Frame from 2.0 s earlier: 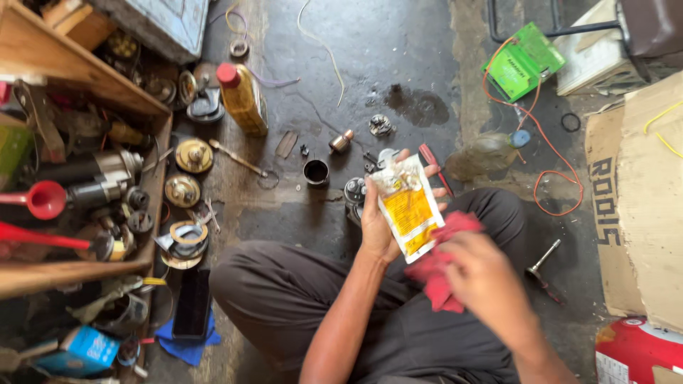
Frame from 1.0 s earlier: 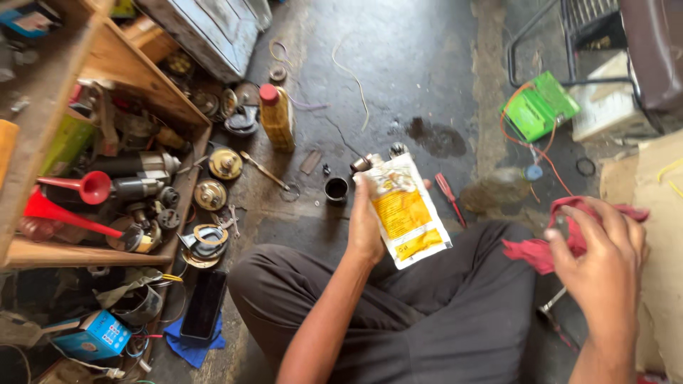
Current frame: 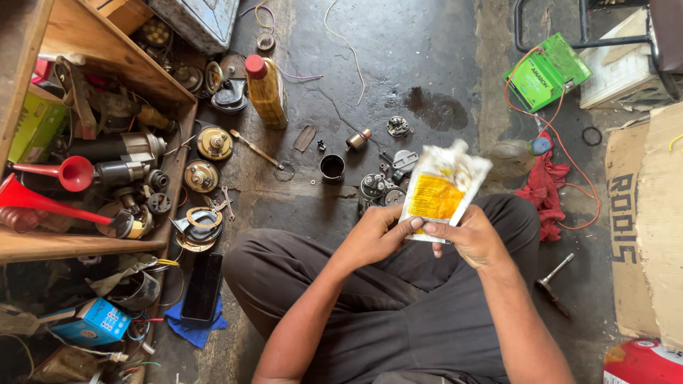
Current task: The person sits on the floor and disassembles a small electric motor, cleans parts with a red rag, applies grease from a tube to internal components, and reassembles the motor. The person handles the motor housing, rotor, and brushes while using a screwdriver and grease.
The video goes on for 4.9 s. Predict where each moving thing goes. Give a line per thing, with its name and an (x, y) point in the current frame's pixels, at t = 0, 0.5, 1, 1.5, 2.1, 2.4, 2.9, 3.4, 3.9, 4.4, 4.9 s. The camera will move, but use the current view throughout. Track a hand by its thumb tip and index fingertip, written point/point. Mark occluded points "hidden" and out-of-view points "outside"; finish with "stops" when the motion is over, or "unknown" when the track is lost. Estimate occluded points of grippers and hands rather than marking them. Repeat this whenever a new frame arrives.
yellow and white grease pouch: (441, 192) (432, 209) (438, 217) (432, 223) (433, 226) (438, 237) (435, 239) (433, 238) (425, 229) (420, 233) (267, 167)
left hand: (419, 221)/(416, 226) (423, 221)/(416, 221) (430, 223)/(432, 217) (428, 223)/(435, 216) (431, 227)/(435, 219) (436, 234)/(439, 225) (433, 231)/(436, 225) (430, 228)/(433, 223) (422, 218)/(431, 214) (419, 214)/(427, 215) (256, 163)/(259, 149)
right hand: (430, 227)/(426, 217) (431, 229)/(425, 220) (448, 230)/(442, 218) (444, 237)/(437, 227) (450, 238)/(445, 227) (447, 241)/(442, 228) (445, 240)/(440, 225) (444, 234)/(440, 219) (438, 227)/(452, 199) (430, 239)/(437, 219) (410, 226)/(412, 202)

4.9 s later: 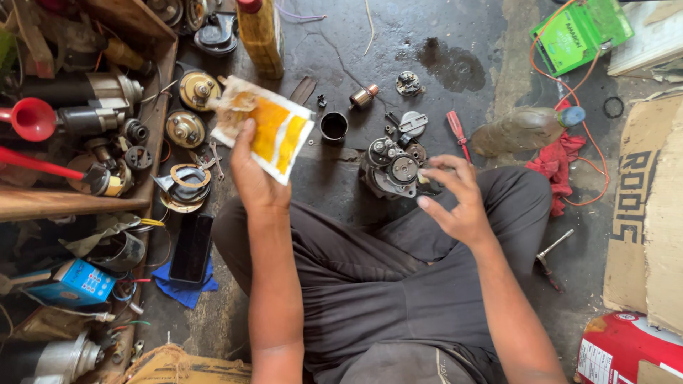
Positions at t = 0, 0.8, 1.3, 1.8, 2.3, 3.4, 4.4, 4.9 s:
yellow and white grease pouch: (263, 126) (294, 128) (300, 129) (304, 130) stops
left hand: (250, 121)/(254, 102) (275, 122)/(282, 108) (282, 122)/(289, 108) (284, 124)/(292, 111) stops
right hand: (422, 201)/(426, 175) (423, 195)/(419, 171) (417, 198)/(417, 172) (407, 203)/(409, 178) (412, 183)/(414, 153) (402, 181)/(412, 155) (403, 183)/(412, 157) (403, 186)/(412, 162)

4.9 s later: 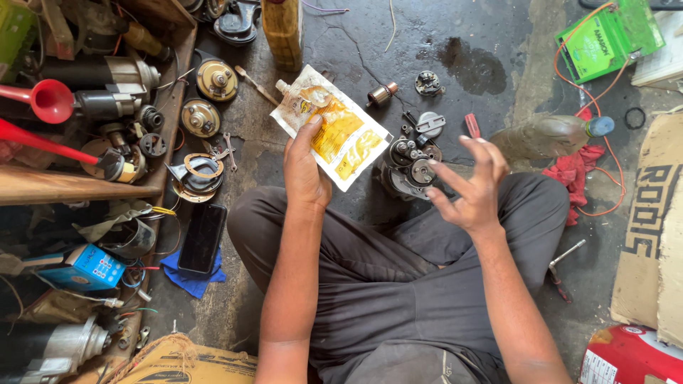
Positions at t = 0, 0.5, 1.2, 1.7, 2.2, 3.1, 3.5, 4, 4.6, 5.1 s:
yellow and white grease pouch: (332, 127) (334, 127) (337, 127) (338, 129) (345, 123) (374, 60) (323, 22) (309, 18) (321, 30) (319, 25)
small metal gear: hidden hidden hidden hidden hidden (412, 142) (412, 142) (428, 145) (451, 150) (447, 158)
left hand: (313, 120)/(321, 106) (316, 121)/(324, 108) (320, 121)/(328, 109) (321, 122)/(329, 111) (331, 117)/(338, 106) (356, 50)/(356, 35) (297, 19)/(300, 5) (290, 16)/outside (290, 14)/outside (292, 13)/outside
right hand: (426, 189)/(436, 165) (424, 197)/(438, 163) (414, 198)/(429, 164) (413, 193)/(423, 169) (414, 188)/(424, 164) (425, 183)/(438, 163) (468, 138)/(481, 112) (414, 125)/(415, 84) (454, 150)/(477, 117) (451, 165)/(480, 131)

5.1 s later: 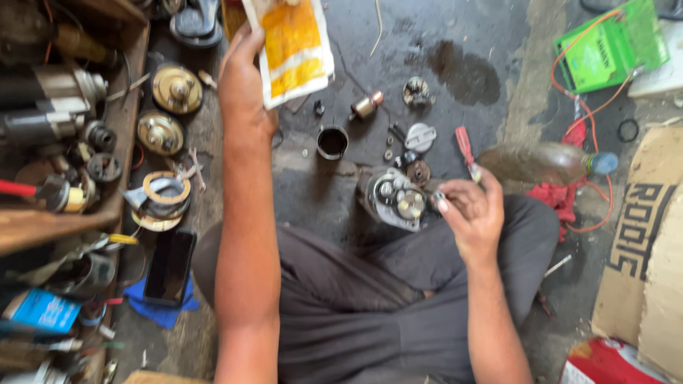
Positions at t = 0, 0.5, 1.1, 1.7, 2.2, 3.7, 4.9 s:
yellow and white grease pouch: (290, 45) (299, 37) (308, 45) (311, 54) (299, 55) (296, 47) (301, 55)
small metal gear: (438, 197) (455, 197) (422, 198) stops
small metal gear: (388, 155) (388, 155) (388, 155) (388, 155) (388, 155) (430, 213) (417, 215)
left hand: (255, 32)/(266, 10) (268, 33)/(278, 17) (274, 35)/(282, 19) (273, 44)/(281, 26) (260, 49)/(269, 31) (255, 42)/(266, 23) (261, 45)/(272, 24)
right hand: (442, 204)/(474, 168) (455, 203)/(498, 175) (423, 206)/(461, 169) (422, 210)/(454, 172) (438, 186)/(465, 149) (429, 224)/(490, 196) (413, 225)/(459, 207)

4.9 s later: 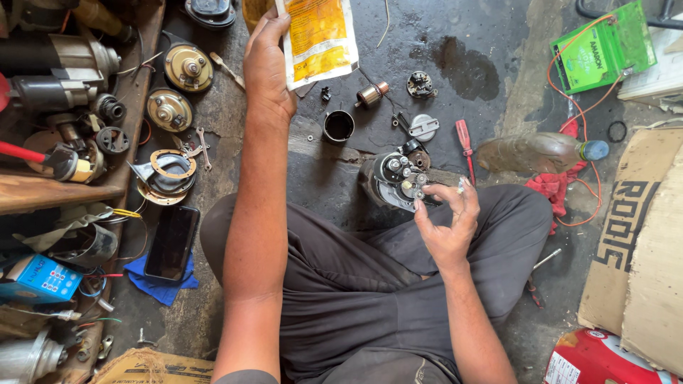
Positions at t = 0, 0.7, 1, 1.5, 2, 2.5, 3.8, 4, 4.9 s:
yellow and white grease pouch: (318, 32) (315, 25) (320, 16) (319, 17) (322, 32) (326, 32) (329, 37) stops
small metal gear: (395, 123) (395, 123) (395, 123) (413, 127) (434, 132) (549, 239) (415, 190) (414, 191) (409, 190)
left hand: (281, 19)/(293, 0) (290, 14)/outside (295, 3)/outside (290, 12)/outside (291, 29)/(299, 14) (294, 32)/(303, 18) (298, 36)/(307, 22) stops
right hand: (417, 201)/(462, 180) (425, 120)/(447, 75) (412, 139)/(406, 91) (404, 147)/(395, 101) (437, 139)/(464, 105) (544, 241)/(600, 225) (413, 204)/(462, 170) (405, 200)/(452, 166) (408, 202)/(454, 168)

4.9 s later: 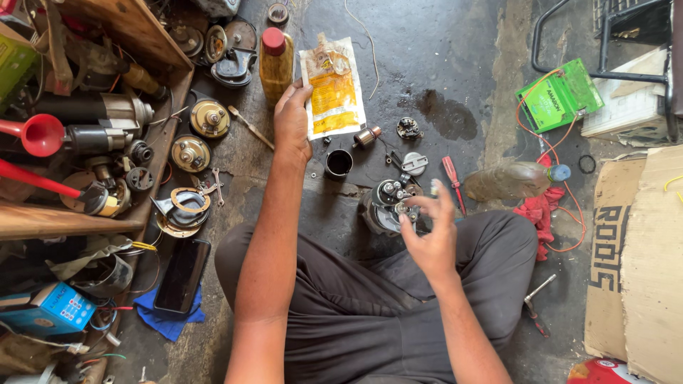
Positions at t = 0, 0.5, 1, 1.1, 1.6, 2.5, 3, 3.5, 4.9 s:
yellow and white grease pouch: (332, 90) (333, 89) (332, 88) (332, 88) (334, 91) (335, 90) (336, 91) (328, 88) (353, 97)
left hand: (307, 88)/(314, 77) (307, 88)/(316, 77) (306, 88)/(314, 77) (306, 87)/(313, 77) (308, 89)/(315, 78) (310, 88)/(316, 77) (311, 89)/(318, 78) (302, 86)/(308, 76) (340, 91)/(343, 83)
right hand: (403, 218)/(438, 184) (414, 232)/(426, 204) (396, 252)/(414, 211) (398, 251)/(415, 213) (399, 250)/(409, 220) (413, 240)/(418, 199) (414, 235)/(419, 198) (434, 219)/(423, 195) (443, 220)/(424, 202)

